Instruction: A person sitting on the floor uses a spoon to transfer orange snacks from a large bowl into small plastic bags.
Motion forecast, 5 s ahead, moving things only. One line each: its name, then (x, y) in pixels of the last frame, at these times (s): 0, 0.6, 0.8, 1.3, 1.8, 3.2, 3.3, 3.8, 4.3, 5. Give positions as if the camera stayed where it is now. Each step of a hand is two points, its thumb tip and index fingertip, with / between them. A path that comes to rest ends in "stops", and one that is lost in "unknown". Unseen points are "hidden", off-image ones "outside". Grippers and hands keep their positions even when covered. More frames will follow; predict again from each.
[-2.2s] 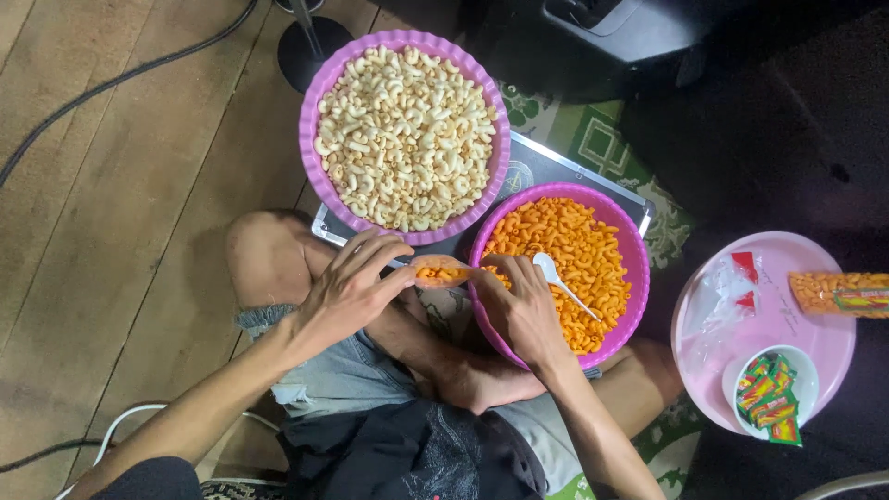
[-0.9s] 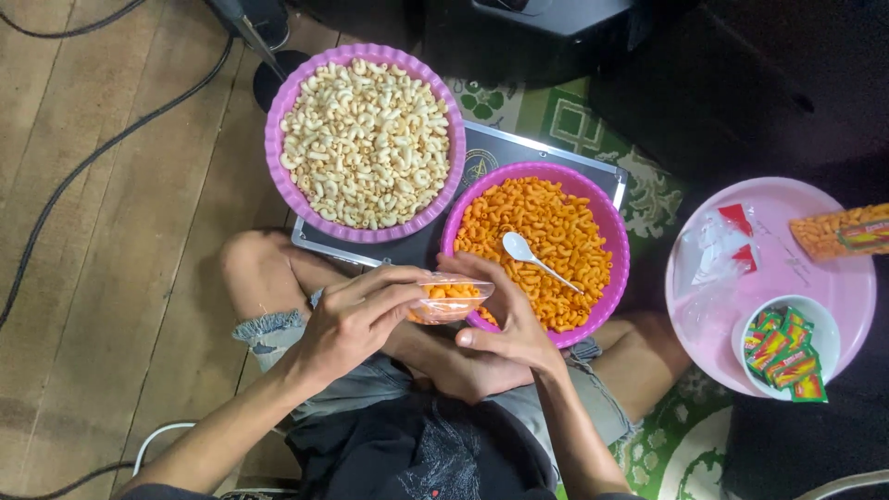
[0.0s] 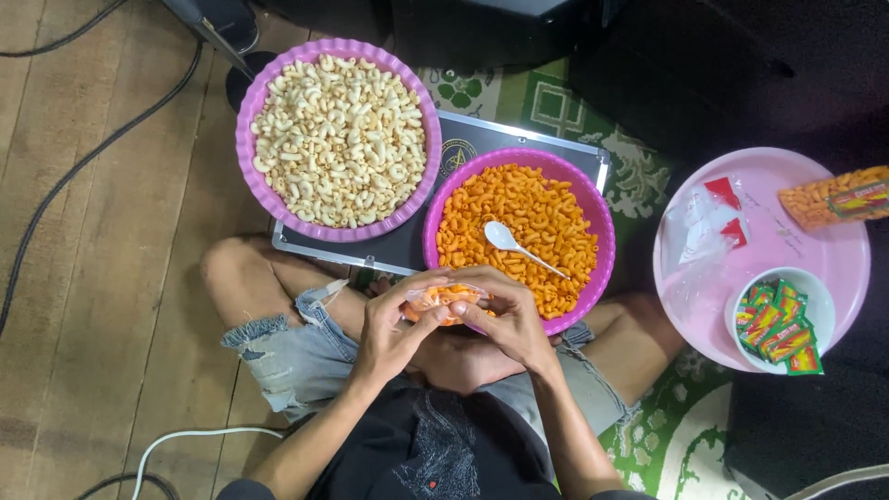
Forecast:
left hand: (452, 308)/(453, 281) (439, 286)/(451, 287) (444, 291)/(459, 284) (487, 357)/(441, 243) (463, 320)/(451, 272) (455, 320)/(448, 286) (456, 319)/(449, 287) (452, 316)/(449, 289) (452, 318)/(449, 284) (423, 320)/(424, 310)
right hand: (449, 309)/(446, 287) (465, 287)/(451, 299) (462, 302)/(459, 282) (489, 307)/(484, 301) (484, 315)/(479, 308) (478, 320)/(474, 307) (474, 303)/(473, 288) (468, 306)/(469, 315) (473, 298)/(470, 298) (454, 300)/(461, 291)

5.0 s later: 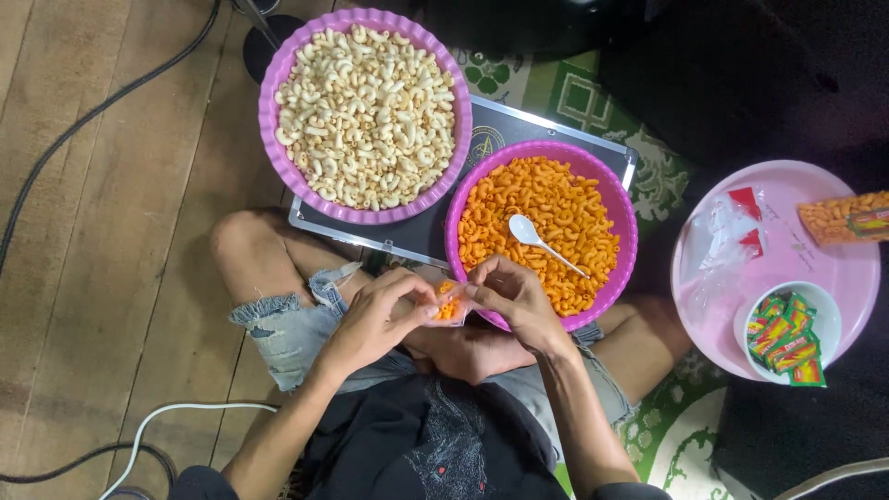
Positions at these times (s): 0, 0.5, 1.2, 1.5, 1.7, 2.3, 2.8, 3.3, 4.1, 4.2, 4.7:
small clear plastic bag of orange snacks: (444, 303) (448, 314) (438, 308) (437, 305) (442, 297) (430, 292) (439, 300) (428, 311) (418, 319) (418, 325) (430, 302)
left hand: (433, 311)/(434, 300) (434, 307)/(436, 312) (417, 296)/(414, 297) (422, 293)/(416, 288) (429, 306)/(422, 294) (411, 293)/(388, 308) (414, 302)/(423, 304) (372, 269)/(375, 257) (362, 252)/(376, 243) (338, 242)/(348, 230) (453, 338)/(446, 306)
right hand: (465, 292)/(473, 283) (467, 302)/(474, 289) (457, 307)/(444, 289) (454, 308)/(433, 294) (464, 302)/(439, 287) (459, 316)/(443, 280) (460, 345)/(455, 260) (431, 335)/(431, 299) (432, 350)/(431, 319) (435, 358)/(435, 331) (446, 328)/(439, 307)

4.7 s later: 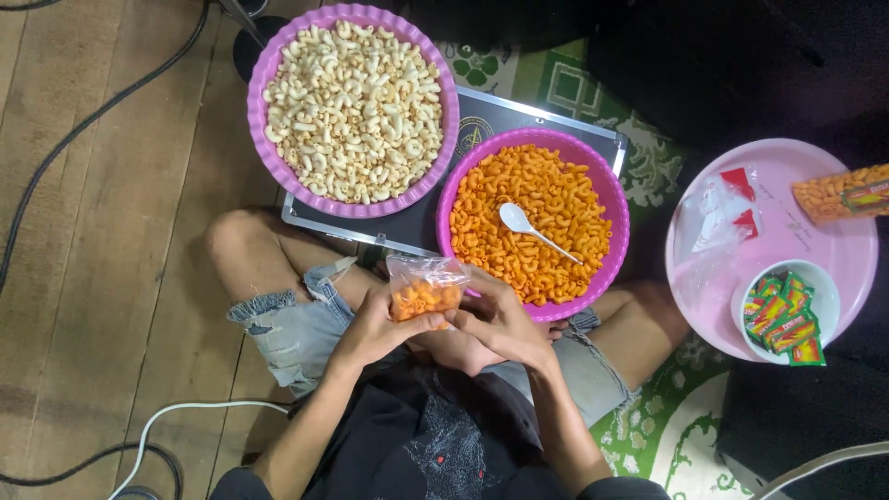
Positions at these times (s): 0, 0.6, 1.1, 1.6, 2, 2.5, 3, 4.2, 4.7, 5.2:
small clear plastic bag of orange snacks: (425, 292) (439, 302) (437, 295) (433, 301) (431, 311) (439, 313) (441, 317) (435, 323) (423, 310) (459, 337)
left hand: (449, 326)/(442, 295) (442, 329)/(442, 302) (451, 313)/(451, 285) (446, 316)/(448, 286) (436, 321)/(443, 295) (437, 322)/(445, 293) (436, 316)/(443, 293) (419, 316)/(432, 298) (413, 322)/(414, 297) (471, 367)/(468, 324)
right hand: (442, 317)/(434, 296) (475, 281)/(469, 277) (486, 282)/(479, 275) (479, 322)/(470, 297) (482, 305)/(481, 307) (496, 287)/(494, 269) (482, 304)/(485, 299) (472, 314)/(479, 314) (519, 272)/(554, 280) (530, 339)/(524, 343)

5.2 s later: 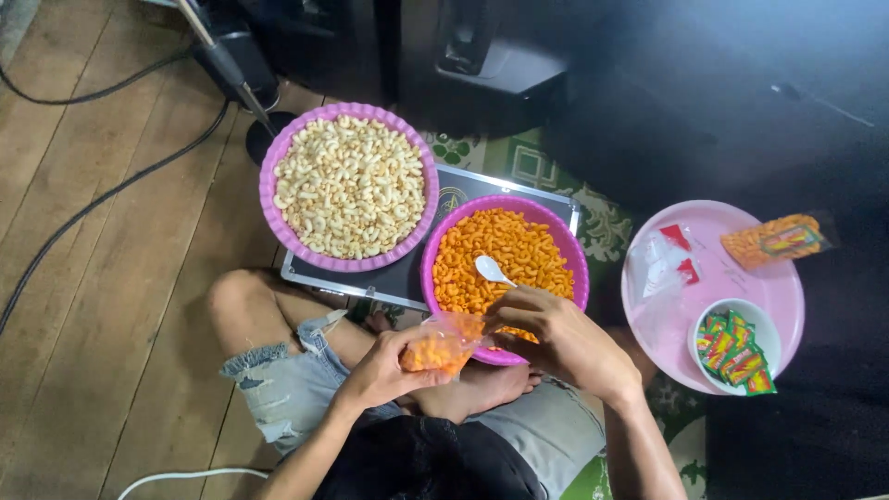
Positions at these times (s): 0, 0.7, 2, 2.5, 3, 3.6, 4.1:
small clear plastic bag of orange snacks: (440, 346) (504, 383) (475, 397) (457, 384) (456, 363) (444, 357) (441, 355)
left hand: (450, 383)/(447, 344) (498, 422)/(500, 382) (476, 439)/(474, 362) (428, 400)/(440, 385) (410, 363)/(407, 280) (434, 377)/(438, 337) (433, 378)/(437, 334)
right hand: (500, 334)/(495, 337) (601, 429)/(585, 381) (468, 433)/(460, 383) (455, 412)/(446, 367) (444, 398)/(441, 356) (444, 389)/(450, 334) (453, 379)/(455, 347)

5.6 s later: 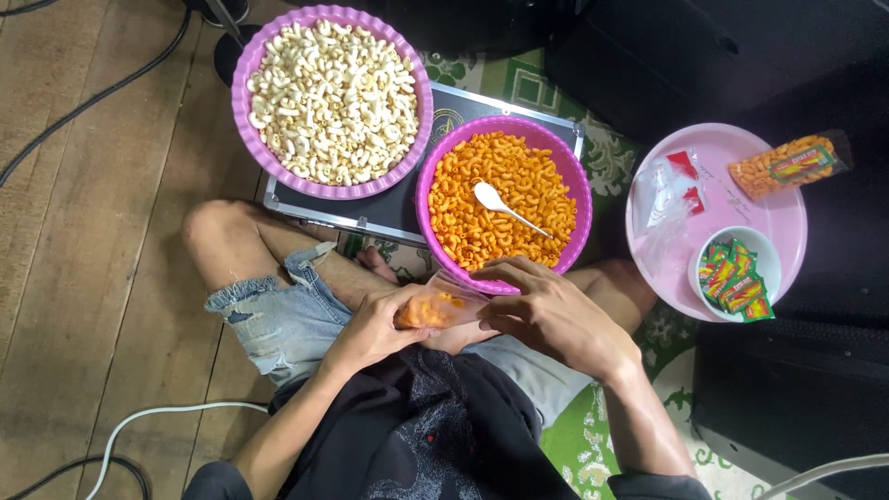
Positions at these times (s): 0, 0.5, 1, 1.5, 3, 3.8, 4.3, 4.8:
small clear plastic bag of orange snacks: (436, 306) (432, 310) (425, 295) (417, 291) (436, 301) (450, 331) (445, 328) (450, 313)
left hand: (430, 334)/(433, 295) (420, 330)/(432, 293) (422, 311)/(424, 279) (412, 300)/(412, 269) (430, 312)/(440, 283) (453, 350)/(458, 315) (451, 350)/(445, 310) (450, 341)/(442, 307)
right hand: (489, 315)/(495, 322) (491, 317)/(492, 307) (433, 320)/(437, 308) (462, 329)/(456, 301) (464, 342)/(463, 308) (467, 374)/(465, 342) (465, 367)/(465, 305) (459, 353)/(462, 321)

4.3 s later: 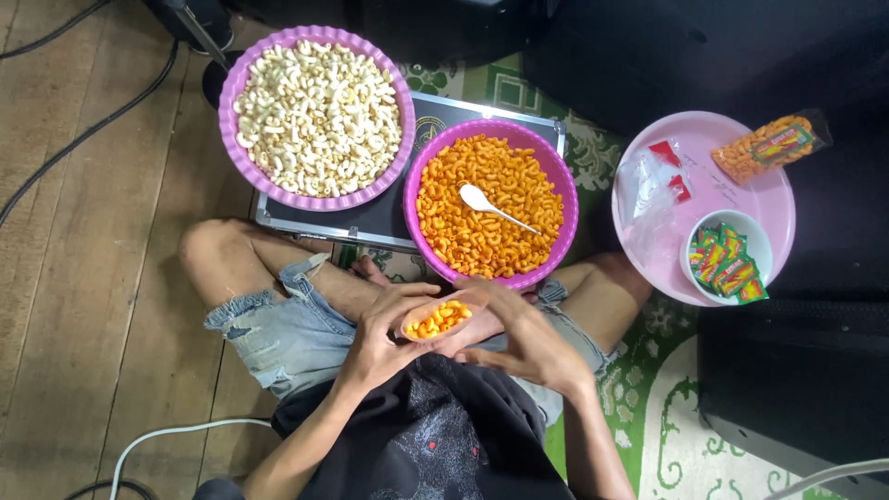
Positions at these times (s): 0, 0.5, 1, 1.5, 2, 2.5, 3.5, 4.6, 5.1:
small clear plastic bag of orange snacks: (440, 319) (446, 306) (446, 304) (440, 301) (443, 296) (442, 291) (448, 298) (451, 312) (449, 306)
left hand: (448, 341)/(440, 302) (446, 333)/(438, 301) (444, 331)/(435, 292) (434, 321)/(428, 288) (437, 336)/(427, 292) (438, 327)/(429, 298) (442, 327)/(436, 298) stops
right hand: (461, 357)/(459, 296) (456, 344)/(458, 313) (461, 334)/(464, 315) (453, 334)/(456, 303) (461, 327)/(462, 300) (447, 331)/(449, 298) (455, 332)/(459, 302) (455, 336)/(455, 297) (455, 330)/(454, 292)

